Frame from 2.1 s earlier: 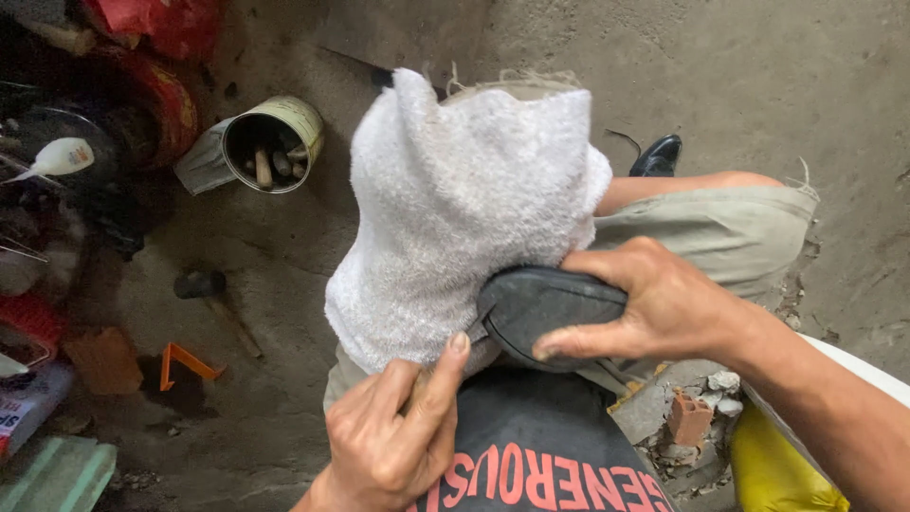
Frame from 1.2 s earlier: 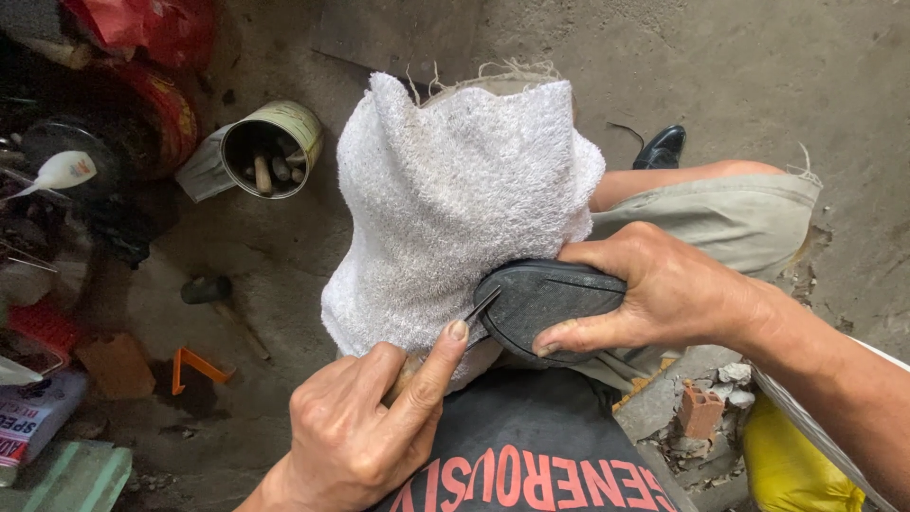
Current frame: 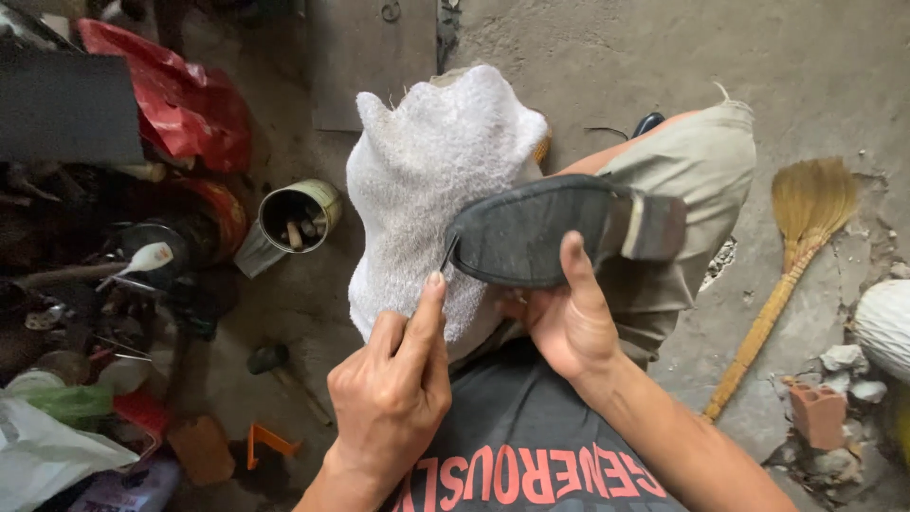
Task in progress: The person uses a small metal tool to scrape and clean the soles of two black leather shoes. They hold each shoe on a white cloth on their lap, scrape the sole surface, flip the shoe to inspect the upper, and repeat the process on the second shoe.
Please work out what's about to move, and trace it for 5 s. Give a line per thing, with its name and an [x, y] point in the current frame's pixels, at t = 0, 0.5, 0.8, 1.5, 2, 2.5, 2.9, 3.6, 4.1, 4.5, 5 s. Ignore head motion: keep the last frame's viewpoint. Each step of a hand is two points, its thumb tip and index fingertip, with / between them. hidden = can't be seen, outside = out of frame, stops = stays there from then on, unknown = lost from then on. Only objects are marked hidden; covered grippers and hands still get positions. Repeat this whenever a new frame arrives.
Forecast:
black leather shoe: [566, 230] [553, 218] [547, 206] [555, 185] [549, 184] [551, 184] [530, 188] [546, 178] [549, 177] [538, 171] [535, 174]
small metal scraping tool: [441, 270] [444, 299] [437, 283] [438, 247] [431, 241] [432, 232] [416, 274] [446, 250] stops
left hand: [429, 318]/[435, 280] [437, 346]/[436, 310] [437, 330]/[429, 295] [426, 293]/[431, 254] [409, 289]/[424, 247] [409, 285]/[429, 240] [418, 318]/[411, 279] [451, 297]/[446, 256] [455, 294]/[450, 255] [448, 301]/[455, 259] [438, 307]/[452, 265]
right hand: [572, 238]/[521, 229] [508, 255]/[486, 260] [493, 253]/[485, 238] [498, 231]/[485, 228] [498, 231]/[483, 238] [506, 233]/[485, 243] [473, 238]/[466, 247] [479, 204]/[496, 193] [482, 207]/[489, 202] [474, 216]/[483, 202] [480, 221]/[480, 215]

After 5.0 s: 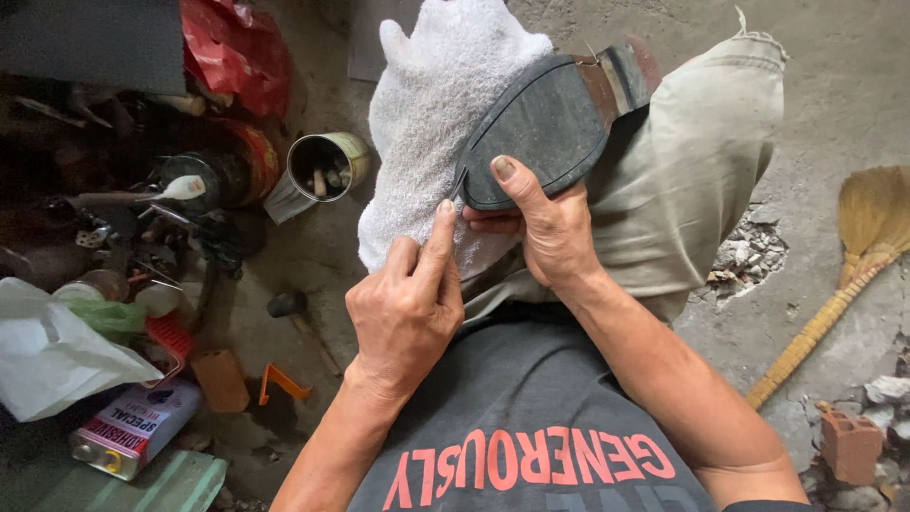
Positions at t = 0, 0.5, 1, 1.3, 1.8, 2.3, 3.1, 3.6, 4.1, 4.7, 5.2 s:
black leather shoe: [560, 119] [565, 103] [569, 95] [576, 93] [581, 92] [583, 88] [584, 90] [582, 89] [563, 105] [499, 157] [554, 184]
small metal scraping tool: [454, 196] [458, 195] [479, 170] [486, 163] [489, 156] [491, 151] [496, 148] [517, 97] [374, 106] [396, 174] [458, 215]
left hand: [438, 249]/[455, 204] [449, 250]/[461, 202] [473, 223]/[482, 176] [476, 216]/[486, 170] [476, 211]/[495, 164] [478, 206]/[497, 160] [478, 200]/[501, 153] [499, 153]/[523, 103] [378, 111]/[393, 111] [441, 195]/[429, 161] [488, 229]/[476, 180]
right hand: [494, 165]/[497, 163] [495, 157]/[508, 138] [520, 130]/[514, 139] [521, 127]/[520, 123] [524, 126]/[526, 119] [526, 124]/[527, 123] [529, 127]/[526, 133] [523, 142]/[527, 142] [514, 178]/[537, 144] [597, 169]/[534, 139] [640, 140]/[582, 108]

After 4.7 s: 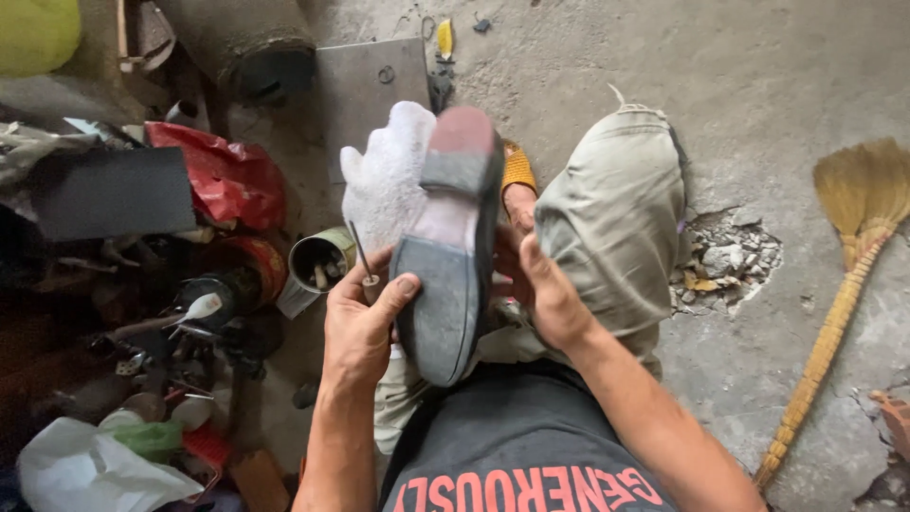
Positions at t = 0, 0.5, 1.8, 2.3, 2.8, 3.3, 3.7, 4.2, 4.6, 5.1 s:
black leather shoe: [449, 242] [496, 262] [497, 222] [516, 221] [511, 213] [507, 207] [504, 200] [527, 219] [638, 219] [639, 264]
small metal scraping tool: [367, 273] [421, 300] [492, 279] [518, 271] [520, 250] [524, 226] [529, 203] [420, 274] [563, 283] [534, 284]
left hand: [408, 283]/[395, 255] [449, 307]/[430, 267] [492, 329]/[485, 281] [514, 327]/[514, 275] [518, 300]/[518, 252] [523, 278]/[523, 229] [527, 249]/[528, 206] [420, 303]/[418, 278] [604, 293]/[580, 225] [583, 310]/[556, 237]
right hand: [526, 239]/[475, 220] [551, 211]/[508, 188] [551, 160]/[520, 166] [577, 167]/[539, 172] [568, 161]/[540, 173] [566, 161]/[537, 173] [565, 159]/[541, 170] [601, 176]/[538, 160] [703, 258]/[690, 208] [747, 230]/[688, 184]

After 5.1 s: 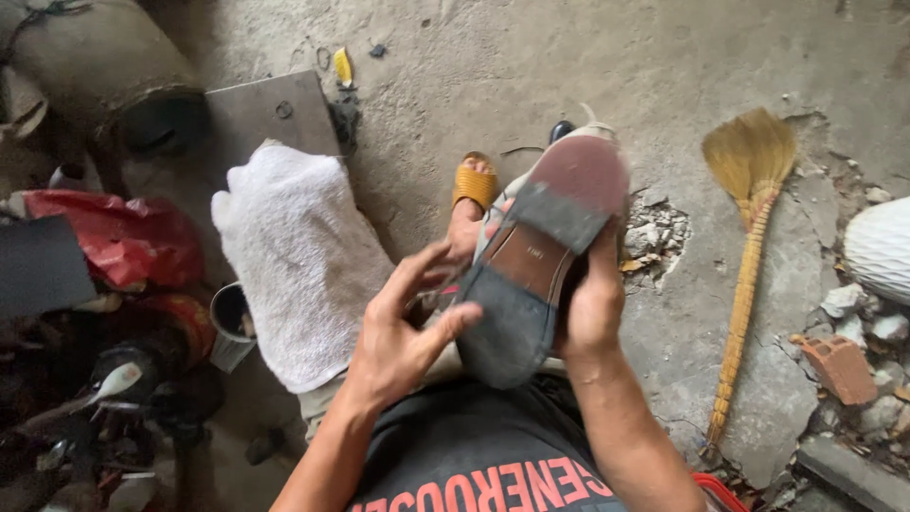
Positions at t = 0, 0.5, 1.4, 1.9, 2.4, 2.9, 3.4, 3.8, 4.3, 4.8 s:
black leather shoe: [540, 256] [524, 258] [501, 259] [262, 166] [275, 158] [272, 167] stops
small metal scraping tool: [434, 294] [414, 266] [351, 346] [104, 289] [196, 313] [235, 323] outside outside outside outside
left hand: [482, 312]/[449, 244] [392, 231]/[404, 246] [395, 367]/[351, 246] [149, 255]/[172, 210] [259, 209]/[247, 213] [254, 325]/[246, 314] outside outside [112, 495]/[129, 490] [129, 499]/[136, 487]
right hand: [609, 213]/[557, 176] [584, 200]/[559, 207] [657, 200]/[593, 162] [584, 166]/[605, 122] [599, 201]/[634, 159] [538, 179]/[560, 183] [429, 155]/[442, 112] [382, 172]/[393, 123] [104, 196]/[101, 182] [75, 235]/[21, 234]

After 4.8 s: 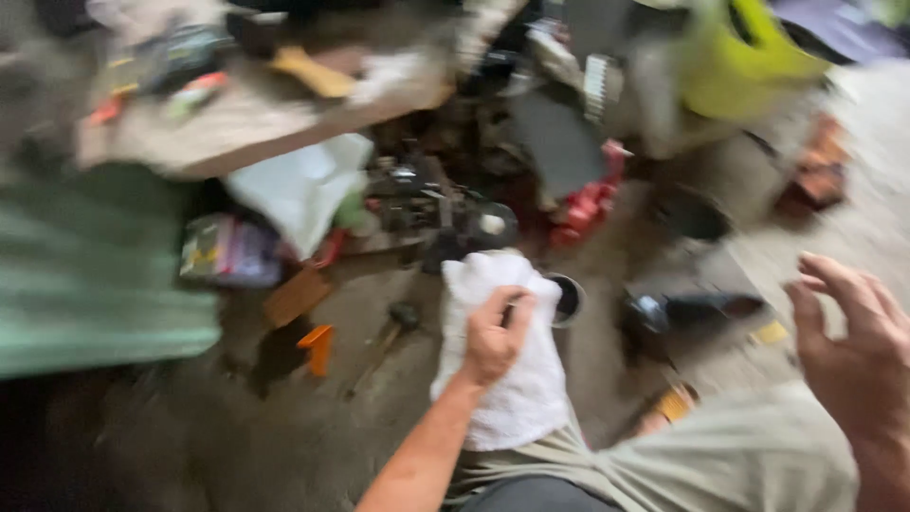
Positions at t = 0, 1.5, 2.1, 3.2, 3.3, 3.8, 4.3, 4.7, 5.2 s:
black leather shoe: hidden outside outside [770, 511] outside [790, 490] [782, 510] [782, 511] outside
small metal scraping tool: [509, 310] hidden hidden [747, 436] [756, 444] [755, 442] [757, 456] [759, 469] [758, 475]
right hand: [802, 284]/[807, 262] outside outside outside outside [873, 507]/[838, 485] outside outside outside

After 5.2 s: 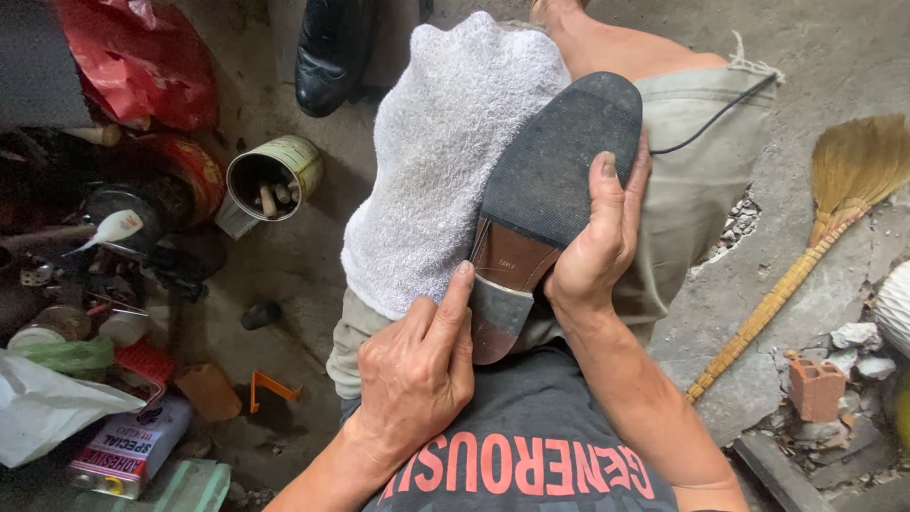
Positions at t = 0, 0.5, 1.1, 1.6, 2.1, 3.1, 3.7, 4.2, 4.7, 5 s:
black leather shoe: [549, 213] [552, 201] [554, 192] [552, 190] [552, 189] [538, 205] [535, 198] [537, 197] [541, 184] [534, 172]
small metal scraping tool: [473, 256] [472, 242] [466, 236] [466, 234] [468, 230] [451, 248] [457, 241] [460, 244] [460, 229] [478, 156]
left hand: [463, 315]/[466, 267] [458, 292]/[466, 249] [455, 291]/[460, 243] [452, 289]/[459, 243] [453, 284]/[460, 239] [438, 299]/[441, 257] [449, 292]/[452, 250] [449, 297]/[455, 255] [450, 282]/[456, 237] [472, 227]/[481, 178]
right hand: [612, 166]/[640, 125] [609, 158]/[637, 119] [605, 152]/[635, 121] [604, 151]/[633, 120] [601, 148]/[634, 117] [597, 152]/[626, 114] [592, 150]/[619, 107] [589, 150]/[620, 105] [583, 140]/[624, 97] [563, 157]/[605, 110]

